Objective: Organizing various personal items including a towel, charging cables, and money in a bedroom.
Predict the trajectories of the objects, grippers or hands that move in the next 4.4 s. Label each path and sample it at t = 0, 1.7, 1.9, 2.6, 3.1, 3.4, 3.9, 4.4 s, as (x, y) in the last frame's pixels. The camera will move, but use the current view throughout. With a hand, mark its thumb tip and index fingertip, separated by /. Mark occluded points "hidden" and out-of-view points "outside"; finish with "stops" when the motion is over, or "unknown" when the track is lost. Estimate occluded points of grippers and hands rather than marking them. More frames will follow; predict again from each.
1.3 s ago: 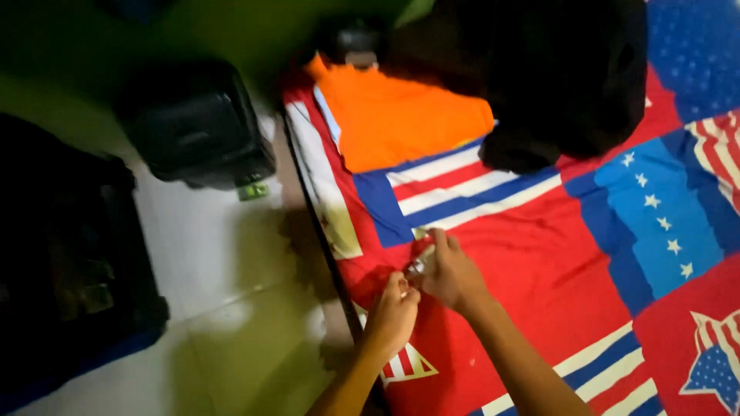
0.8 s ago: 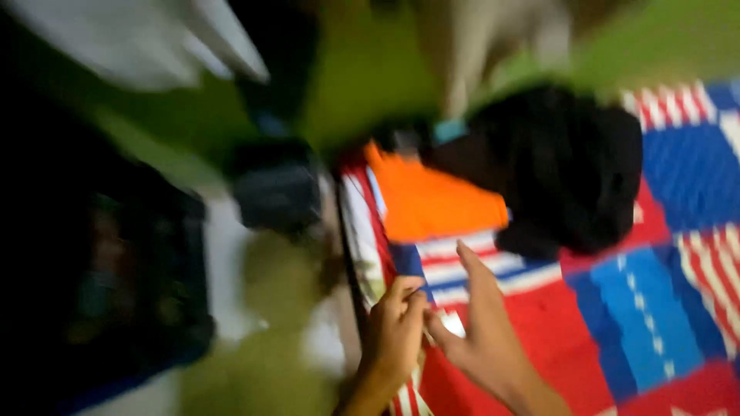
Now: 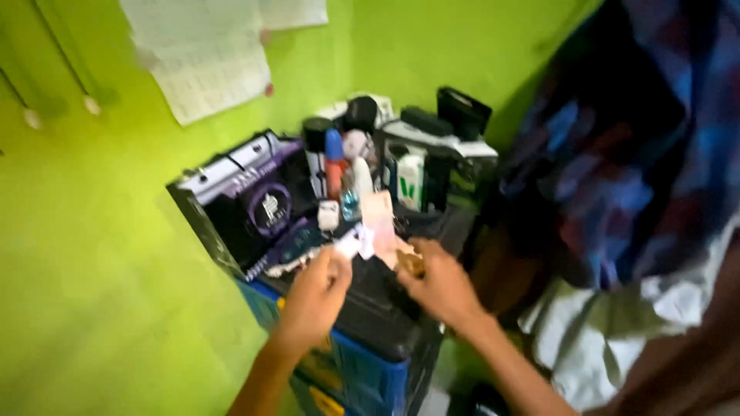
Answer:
white charger with cable: (346, 246) hidden hidden hidden hidden hidden (317, 251) (306, 254)
bunch of keys: hidden (263, 249) (73, 376) hidden hidden hidden hidden hidden
right hand: (400, 270)/(411, 238) (277, 246)/(264, 209) (85, 372)/(37, 330) unknown

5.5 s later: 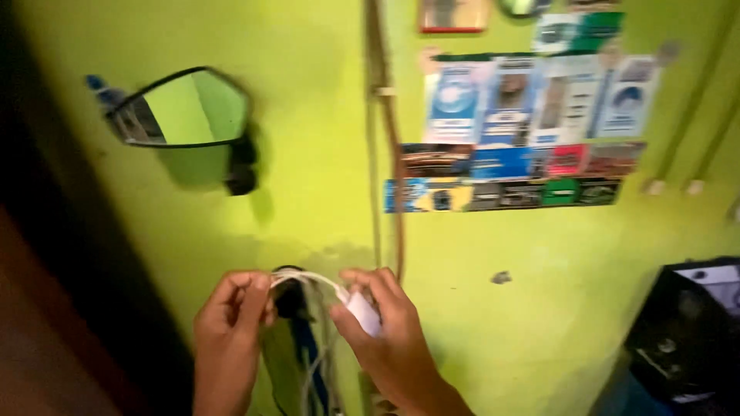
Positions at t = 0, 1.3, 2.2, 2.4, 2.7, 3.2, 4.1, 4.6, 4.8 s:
white charger with cable: (361, 312) (445, 335) hidden hidden outside outside hidden hidden hidden
left hand: (270, 279)/(278, 289) (397, 299)/(394, 287) unknown
right hand: (337, 309)/(342, 282) (449, 337)/(467, 317) unknown

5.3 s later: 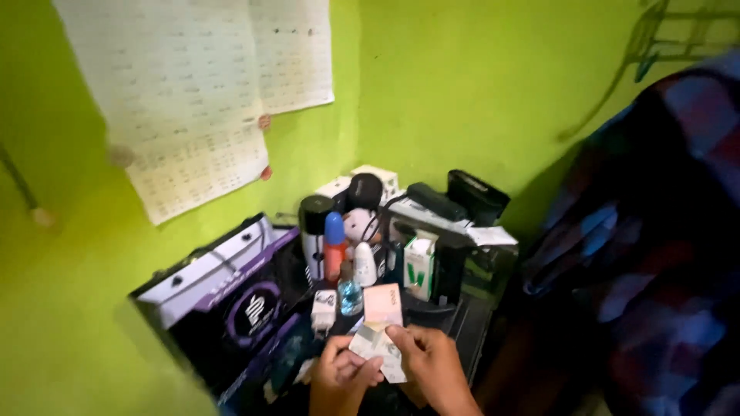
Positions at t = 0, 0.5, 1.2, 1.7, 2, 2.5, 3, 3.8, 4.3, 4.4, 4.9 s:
bunch of banknotes: (379, 349) (376, 358) (391, 338) (394, 328) (398, 374) (390, 403) (405, 365) (403, 358) (377, 336) (377, 336) (390, 355)
white paper scrap: hidden hidden hidden (356, 367) (350, 359) (362, 375) (347, 380) stops
left hand: (375, 362)/(360, 340) (369, 360)/(371, 353) (370, 359)/(358, 337) (352, 373)/(347, 347) (344, 375)/(344, 350) (354, 383)/(353, 368) (379, 363)/(372, 345) (389, 377)/(404, 360) (374, 351)/(381, 334) (369, 351)/(378, 333) (376, 355)/(391, 345)
right hand: (393, 332)/(398, 357) (374, 342)/(368, 338) (393, 315)/(392, 330) (390, 316)/(418, 286) (397, 369)/(402, 368) (380, 383)/(398, 350) (411, 342)/(406, 347) (398, 362)/(415, 325) (371, 370)/(379, 342) (377, 372)/(383, 345) (402, 364)/(403, 348)

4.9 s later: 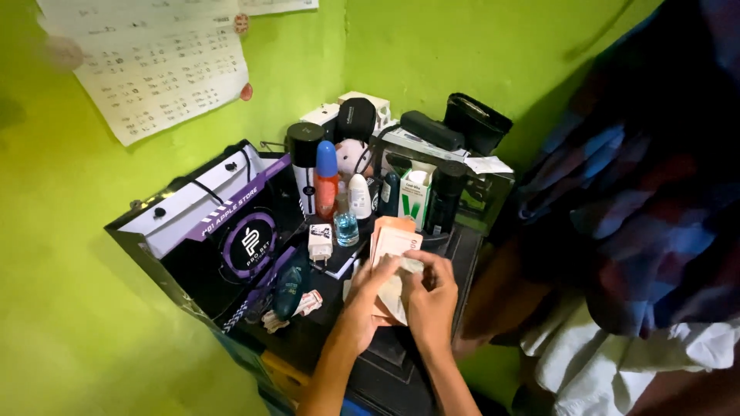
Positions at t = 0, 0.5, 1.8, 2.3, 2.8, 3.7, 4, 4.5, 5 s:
bunch of banknotes: (394, 266) (389, 253) (537, 176) (558, 153) (528, 125) (448, 284) (431, 326) (453, 261) (393, 276)
black wallet: (476, 122) (476, 122) (476, 122) (501, 128) (471, 133) (417, 291) (399, 285) (389, 278) (360, 295)
left hand: (386, 261)/(397, 255) (381, 256)/(396, 252) (507, 130)/(513, 147) (509, 114)/(472, 90) (497, 106)/(480, 106) (415, 250)/(429, 232) (412, 273)/(380, 276) (405, 285)/(378, 278) (384, 316)/(376, 286)
right hand: (410, 271)/(409, 257) (398, 262)/(401, 259) (544, 170)/(547, 163) (567, 148)/(565, 150) (538, 118)/(533, 110) (474, 291)/(478, 288) (454, 329)/(465, 330) (482, 255)/(484, 235) (415, 287)/(417, 259)

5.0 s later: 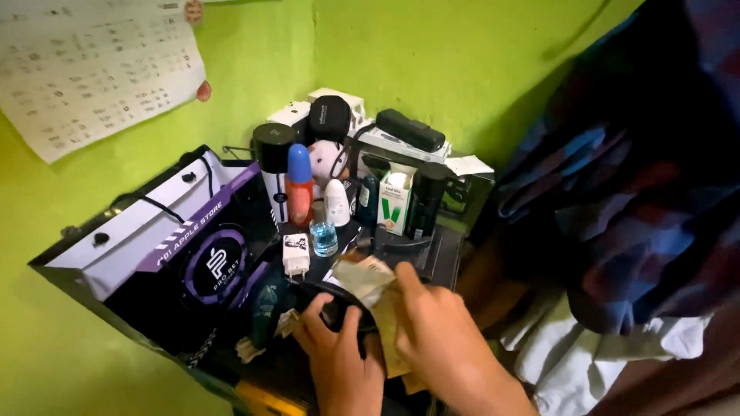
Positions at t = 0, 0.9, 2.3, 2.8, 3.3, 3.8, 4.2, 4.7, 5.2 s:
bunch of banknotes: (379, 303) (389, 320) (393, 287) (396, 292) (405, 290) (423, 282) (418, 288) hidden hidden
black wallet: (338, 310) (360, 320) (399, 317) (406, 315) (421, 311) (424, 303) (417, 302) (426, 284) (459, 266)
left hand: (368, 342)/(358, 308) (388, 340)/(339, 290) (366, 296)/(361, 281) (367, 296)/(361, 285) (405, 295)/(403, 260) (404, 281)/(395, 283) (400, 289)/(404, 268) (424, 283)/(414, 247) (434, 252)/(433, 233)
right hand: (404, 315)/(406, 282) (403, 323)/(399, 294) (442, 318)/(425, 276) (455, 299)/(423, 266) (443, 309)/(424, 273) (473, 306)/(450, 275) (432, 309)/(434, 265) (441, 303)/(444, 267) (453, 310)/(462, 245)

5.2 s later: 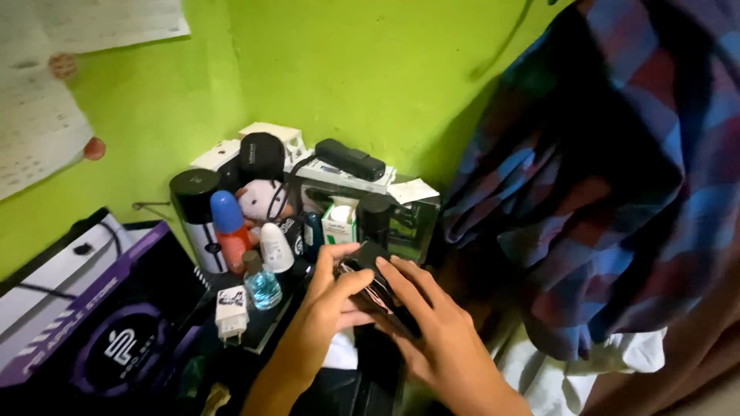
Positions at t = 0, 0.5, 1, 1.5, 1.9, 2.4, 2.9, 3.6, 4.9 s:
black wallet: (379, 287) (402, 304) outside outside outside hidden hidden hidden hidden
dark green bottle: (192, 379) (192, 379) (192, 379) (192, 379) (192, 379) (192, 379) (192, 379) (143, 364) (264, 295)
left hand: (357, 273)/(360, 250) (397, 296)/(376, 267) outside outside outside outside outside/(250, 411) outside/(125, 386) (223, 290)/(271, 303)
right hand: (386, 335)/(384, 262) (424, 346)/(415, 291) outside outside outside outside outside/(382, 402) outside/(116, 363) (305, 308)/(303, 287)

